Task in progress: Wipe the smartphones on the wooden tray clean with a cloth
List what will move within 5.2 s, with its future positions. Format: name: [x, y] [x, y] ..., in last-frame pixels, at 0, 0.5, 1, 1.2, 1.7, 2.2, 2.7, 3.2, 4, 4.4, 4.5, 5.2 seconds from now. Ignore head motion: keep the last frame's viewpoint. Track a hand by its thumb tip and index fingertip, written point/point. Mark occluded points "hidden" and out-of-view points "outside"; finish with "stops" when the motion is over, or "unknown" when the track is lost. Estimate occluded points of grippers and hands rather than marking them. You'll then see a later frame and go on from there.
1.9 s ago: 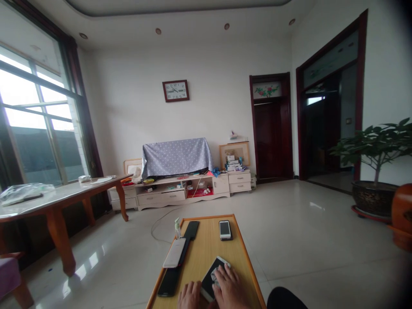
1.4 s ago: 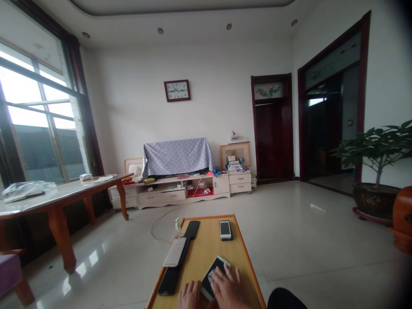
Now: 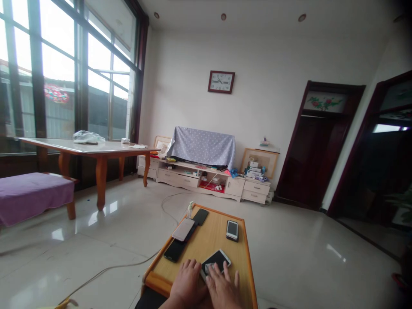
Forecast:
small crumpled white wiping cloth: [209, 268] [213, 266] [217, 266] [210, 276] [209, 276] [213, 271] [214, 268] [212, 273] [221, 274] [219, 274] [219, 274] [209, 269]
right hand: [208, 277]/[208, 266] [211, 276]/[212, 266] [214, 276]/[216, 265] [207, 287]/[206, 276] [206, 287]/[207, 276] [211, 280]/[211, 270] [214, 276]/[213, 268] [215, 282]/[212, 271] [227, 279]/[222, 274] [226, 282]/[220, 278] [226, 282]/[220, 278] [210, 280]/[205, 268]

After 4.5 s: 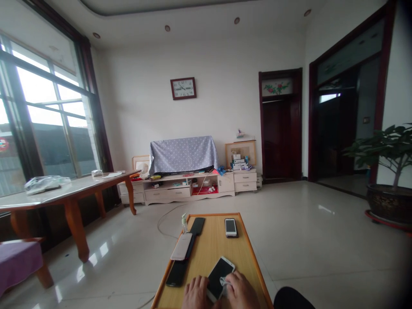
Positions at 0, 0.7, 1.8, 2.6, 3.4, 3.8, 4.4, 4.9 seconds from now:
small crumpled white wiping cloth: [224, 282] [212, 282] hidden [220, 267] [220, 267] [220, 268] [224, 260] [218, 271]
left hand: [217, 304]/[210, 288] [213, 299]/[211, 285] [210, 298]/[209, 278] [218, 300]/[215, 283] [219, 297]/[218, 277] [218, 298]/[211, 278] [218, 298]/[212, 281] [216, 291]/[211, 280]
right hand: [232, 287]/[226, 285] [215, 294]/[208, 283] [210, 292]/[204, 281] [218, 273]/[215, 275] [211, 279]/[212, 280] [218, 277]/[219, 266] [221, 271]/[220, 264] [217, 280]/[215, 272]

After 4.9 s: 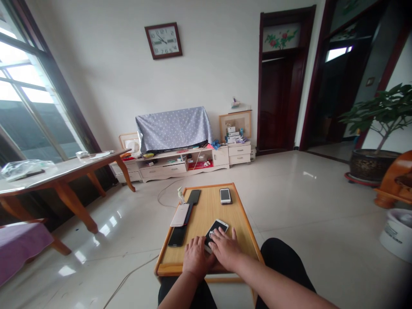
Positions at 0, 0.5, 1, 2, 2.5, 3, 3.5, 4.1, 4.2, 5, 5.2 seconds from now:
white smartphone with black screen: [215, 235] [213, 222] [209, 217] [210, 212] [210, 210] [210, 210] [207, 217] [210, 215] stops
small crumpled white wiping cloth: [212, 233] [212, 217] [209, 210] [205, 212] [204, 214] [205, 211] [207, 207] [210, 203] [210, 204] [211, 207] [214, 204]
left hand: [211, 249]/[207, 240] [209, 231]/[206, 227] [207, 231]/[202, 218] [205, 227]/[203, 214] [206, 227]/[203, 214] [205, 227]/[203, 215] [211, 224]/[204, 214] [211, 228]/[205, 211] [211, 228]/[205, 211] [208, 227]/[204, 211] [211, 226]/[204, 211]
right hand: [211, 241]/[209, 234] [210, 226]/[210, 219] [208, 219]/[207, 212] [205, 221]/[203, 215] [203, 224]/[201, 217] [204, 222]/[201, 215] [207, 216]/[207, 210] [209, 213]/[209, 206] [208, 214]/[209, 206] [209, 218]/[208, 210] [210, 213]/[212, 206]

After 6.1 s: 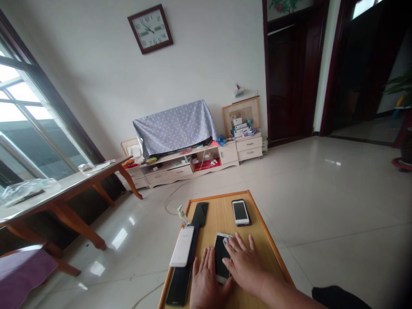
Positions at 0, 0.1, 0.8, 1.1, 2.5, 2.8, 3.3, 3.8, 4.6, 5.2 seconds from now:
small crumpled white wiping cloth: [226, 242] [227, 243] [221, 238] [219, 237] [231, 243] [227, 262] [227, 260] [229, 245] [228, 259] [232, 247]
right hand: [222, 261]/[224, 244] [221, 262]/[223, 243] [216, 273]/[207, 258] [220, 251]/[217, 239] [229, 262]/[228, 244] [224, 290]/[223, 267] [222, 290]/[222, 263] [224, 264]/[227, 244] [223, 292]/[223, 260] [234, 253]/[230, 240]

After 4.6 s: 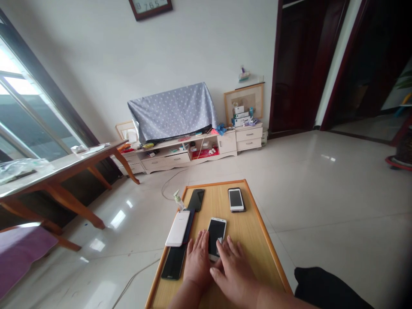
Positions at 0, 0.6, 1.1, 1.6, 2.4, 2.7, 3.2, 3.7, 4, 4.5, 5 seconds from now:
white smartphone with black screen: [216, 238] [215, 242] [216, 245] [217, 245] [217, 244] [212, 242] [210, 239] [210, 242] [209, 242] [205, 247] [203, 248]
small crumpled white wiping cloth: [221, 241] [226, 230] [223, 230] [223, 230] [225, 231] [225, 236] [221, 257] [223, 261] [220, 263] [222, 263] [218, 258]
left hand: [217, 258]/[208, 233] [216, 256]/[208, 234] [216, 260]/[212, 238] [215, 261]/[212, 240] [210, 264]/[215, 240] [209, 257]/[214, 239] [210, 255]/[212, 239] [218, 255]/[211, 239] [212, 251]/[210, 240] [214, 260]/[207, 242] [212, 265]/[206, 246]
right hand: [215, 269]/[216, 242] [228, 235]/[223, 224] [224, 234]/[221, 221] [222, 233]/[220, 224] [226, 233]/[222, 229] [226, 236]/[221, 226] [227, 245]/[223, 243] [230, 245]/[227, 247] [223, 259]/[221, 257] [226, 261]/[221, 256] unknown

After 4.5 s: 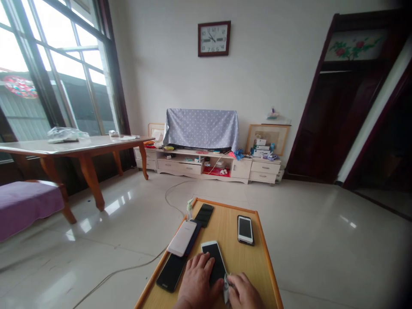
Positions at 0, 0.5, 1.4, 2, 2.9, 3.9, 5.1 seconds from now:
small crumpled white wiping cloth: [227, 289] [224, 282] [221, 269] [221, 267] [218, 248] [223, 272] [220, 261]

